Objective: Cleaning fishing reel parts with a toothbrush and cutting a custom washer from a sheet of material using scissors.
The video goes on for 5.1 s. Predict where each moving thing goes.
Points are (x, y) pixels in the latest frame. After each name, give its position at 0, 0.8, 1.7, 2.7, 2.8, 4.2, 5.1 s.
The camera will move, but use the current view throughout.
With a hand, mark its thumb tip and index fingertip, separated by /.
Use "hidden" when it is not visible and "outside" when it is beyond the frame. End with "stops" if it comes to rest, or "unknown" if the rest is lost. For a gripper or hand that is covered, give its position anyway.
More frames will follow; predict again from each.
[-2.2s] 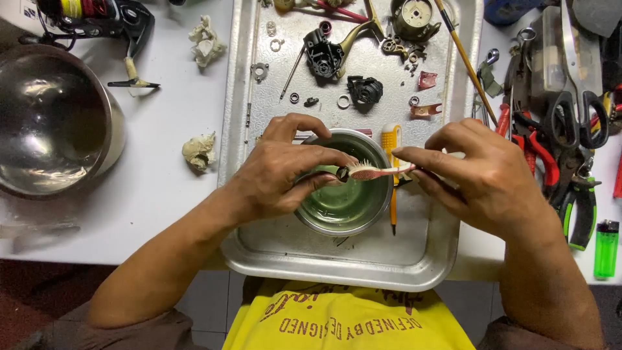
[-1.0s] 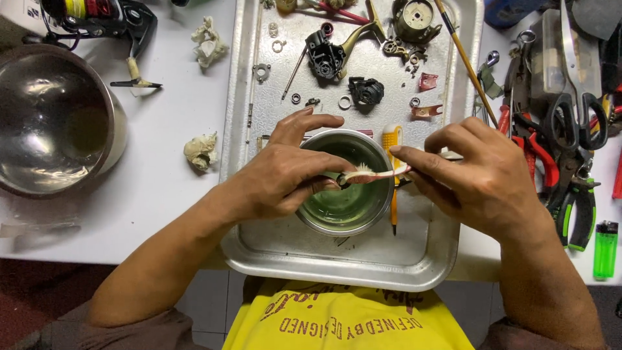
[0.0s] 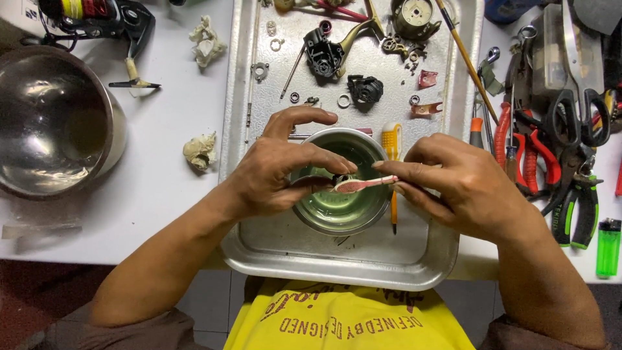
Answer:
pink and white toothbrush: (394, 180) (405, 166) (490, 103) (520, 48) (519, 48) (487, 67) (487, 67)
crumpled white tissue: (450, 158) (450, 158) (450, 158) (450, 158) (450, 158) (423, 208) (436, 238)
left hand: (335, 187)/(344, 165) (332, 184)/(348, 163) (332, 173)/(313, 184) (338, 193)/(341, 170) (339, 193)/(342, 173) (337, 190)/(341, 165) (330, 181)/(348, 163)
right hand: (399, 186)/(380, 165) (412, 167)/(400, 146) (496, 118)/(498, 92) (515, 70)/(527, 59) (510, 66)/(525, 55) (428, 209)/(427, 192) (419, 193)/(420, 171)

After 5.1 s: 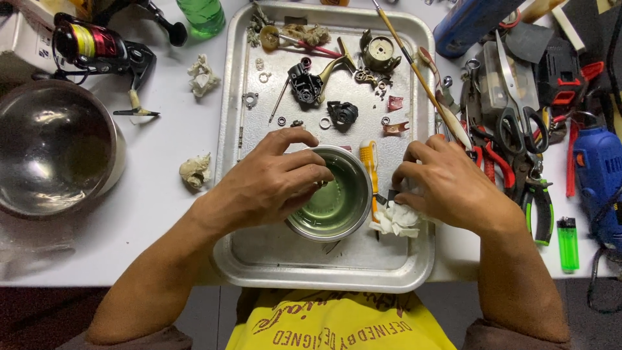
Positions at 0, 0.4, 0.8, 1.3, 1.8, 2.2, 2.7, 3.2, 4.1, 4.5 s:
small dark metal ring: (322, 182) (318, 181) (321, 187) (317, 182) (317, 191) (314, 199) (305, 195) (283, 163) (305, 194) (296, 189)
crumpled white tissue: (397, 219) (397, 219) (397, 219) (397, 219) (401, 240) stops
small metal bowl of green liquid: (325, 193) (325, 193) (325, 193) (325, 193) (325, 193) (325, 193) (325, 193) (323, 194) (315, 196) (307, 197)
left hand: (316, 191)/(331, 174) (315, 193)/(327, 173) (321, 199)/(325, 177) (312, 194)/(324, 174) (309, 203)/(324, 184) (316, 215)/(317, 189) (305, 211)/(307, 189) (286, 175)/(289, 152) (307, 208)/(314, 185) (298, 202)/(297, 182)
right hand: (397, 202)/(396, 183) (399, 202)/(398, 186) (391, 212)/(400, 194) (405, 211)/(417, 181) (402, 229)/(414, 231) (448, 143)/(456, 119) (384, 156)/(385, 133) (353, 174)/(355, 153) (348, 180)/(337, 153) (361, 177)/(350, 156)

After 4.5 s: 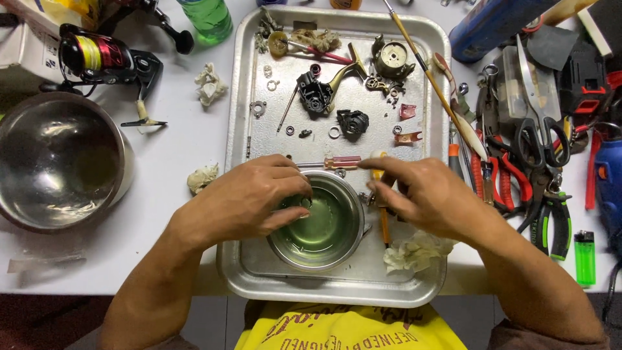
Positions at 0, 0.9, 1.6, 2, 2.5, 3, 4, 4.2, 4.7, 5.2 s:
small dark metal ring: (305, 203) (268, 211) (279, 217) (297, 203) (306, 199) (318, 199) hidden hidden hidden (321, 202)
small silver reel part: (366, 198) (370, 175) (369, 168) (360, 155) (360, 155) (360, 155) hidden hidden hidden hidden
left hand: (307, 216)/(306, 195) (276, 226)/(270, 207) (285, 229)/(283, 211) (301, 216)/(306, 194) (310, 211)/(314, 190) (319, 211)/(325, 191) (332, 209)/(332, 204) (331, 207)/(337, 201) (323, 200)/(337, 187) (325, 213)/(327, 192)
right hand: (372, 191)/(360, 167) (368, 191)/(381, 179) (373, 193)/(376, 172) (376, 195)/(389, 185) (402, 145)/(413, 134) (416, 125)/(432, 110) (392, 136)/(400, 121) (388, 136)/(395, 123) (393, 142)/(401, 126) (543, 85)/(560, 70)

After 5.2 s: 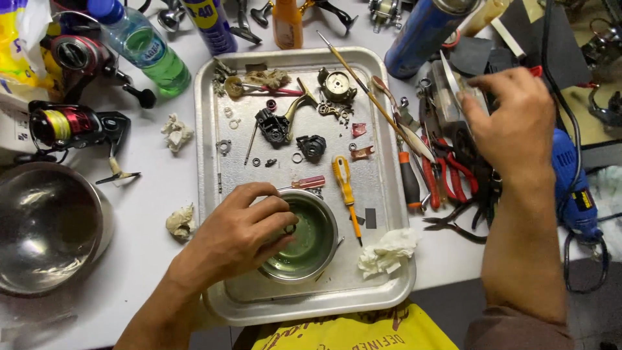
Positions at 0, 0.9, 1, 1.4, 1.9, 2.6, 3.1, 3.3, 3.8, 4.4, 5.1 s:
dark sandpaper sheet: (470, 55) (496, 54) (508, 58) (501, 70) (455, 98) (427, 114) (425, 114) (424, 114) (357, 169) (350, 138) (399, 120)
left hand: (294, 237)/(293, 219) (293, 239)/(294, 223) (292, 241)/(297, 223) (293, 241)/(298, 222) (289, 233)/(300, 218) (283, 239)/(282, 220) (284, 238)/(284, 221) (288, 235)/(287, 214) (275, 220)/(277, 202) (373, 275)/(389, 258) (398, 290)/(384, 285)
right hand: (465, 95)/(476, 80) (519, 63)/(519, 50) (531, 58)/(542, 55) (523, 82)/(525, 81) (475, 119)/(483, 102) (458, 113)/(462, 112) (451, 123)/(455, 119) (440, 131)/(447, 125) (381, 190)/(381, 175) (372, 166)/(378, 158) (412, 154)/(417, 144)

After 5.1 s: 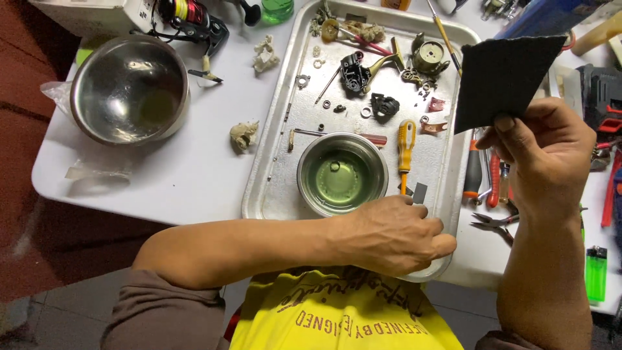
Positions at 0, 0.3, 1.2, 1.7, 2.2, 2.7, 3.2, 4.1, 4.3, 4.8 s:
crumpled white tissue: hidden hidden (244, 70) (247, 80) (252, 92) (256, 102) stops
dark sandpaper sheet: (502, 81) (507, 79) (473, 81) (450, 91) (431, 97) (361, 103) (341, 105) (329, 80) (333, 85) (341, 93)
black-handled scissors: (560, 117) (560, 117) (560, 117) (560, 117) (560, 117) (560, 117) (559, 122) (396, 137) (393, 134) (394, 144)
left hand: (438, 253)/(421, 248) (447, 233)/(447, 226) (265, 60)/(249, 52) (236, 65)/(257, 46) (305, 83)/(305, 74) (354, 116)/(358, 107) (336, 111)/(338, 115) (323, 92)/(329, 77) (327, 97)/(336, 91) (334, 104)/(342, 101)
right hand: (502, 121)/(509, 115) (505, 116)/(514, 116) (480, 117)/(485, 110) (462, 121)/(465, 115) (445, 128)/(447, 133) (406, 157)/(408, 129) (547, 152)/(578, 119) (404, 195)/(401, 132) (403, 184)/(394, 130) (403, 186)/(395, 141)

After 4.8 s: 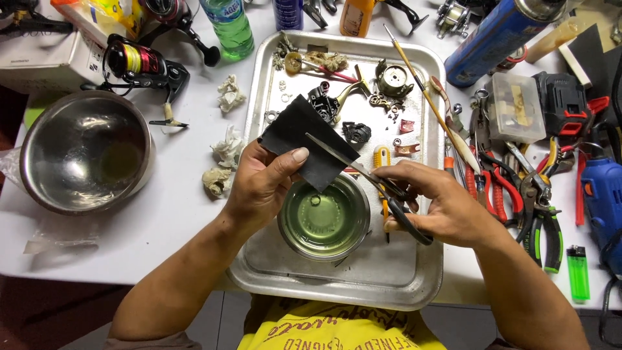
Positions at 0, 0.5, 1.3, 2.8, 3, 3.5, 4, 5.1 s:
dark sandpaper sheet: (309, 142) (304, 141) (294, 158) (281, 160) (268, 135) (285, 144) (292, 151) (295, 151)
black-handled scissors: (370, 176) (366, 174) (359, 184) (371, 200) (376, 191) (391, 186) (385, 189) (385, 187)
small dark sandpaper strip: hidden hidden hidden hidden (236, 103) (276, 120) stops
left hand: (303, 154)/(311, 148) (300, 151)/(306, 139) (301, 153)/(309, 127) (281, 150)/(290, 138) (262, 127)/(259, 115) (285, 138)/(286, 131) (293, 147)/(295, 141) (288, 146)/(292, 142)
right hand: (384, 225)/(370, 176) (378, 215)/(368, 172) (373, 219)/(364, 181) (378, 227)/(366, 195) (393, 229)/(377, 192) (413, 228)/(396, 184) (410, 225)/(390, 186) (407, 221)/(392, 186)

